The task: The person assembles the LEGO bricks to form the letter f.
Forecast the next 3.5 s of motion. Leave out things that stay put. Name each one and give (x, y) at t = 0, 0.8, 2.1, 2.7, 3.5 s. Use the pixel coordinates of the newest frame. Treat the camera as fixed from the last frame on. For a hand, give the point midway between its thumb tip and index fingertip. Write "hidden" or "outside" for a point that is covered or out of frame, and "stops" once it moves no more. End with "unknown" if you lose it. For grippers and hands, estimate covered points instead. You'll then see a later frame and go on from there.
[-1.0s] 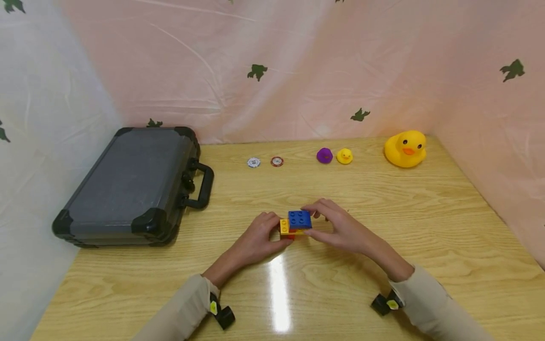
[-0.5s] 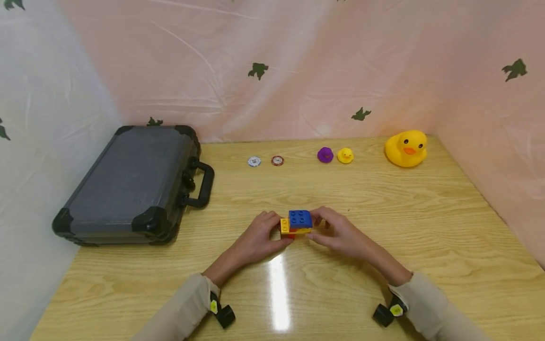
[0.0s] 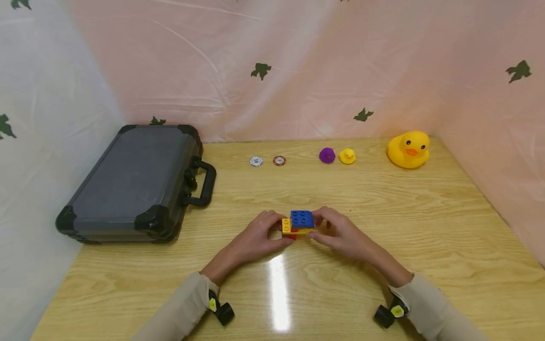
red, yellow and blue LEGO assembly: (297, 224) (297, 223) (295, 208) stops
left hand: (291, 232) (285, 227) (285, 211) stops
right hand: (310, 229) (310, 228) (308, 210) (304, 209) (303, 207)

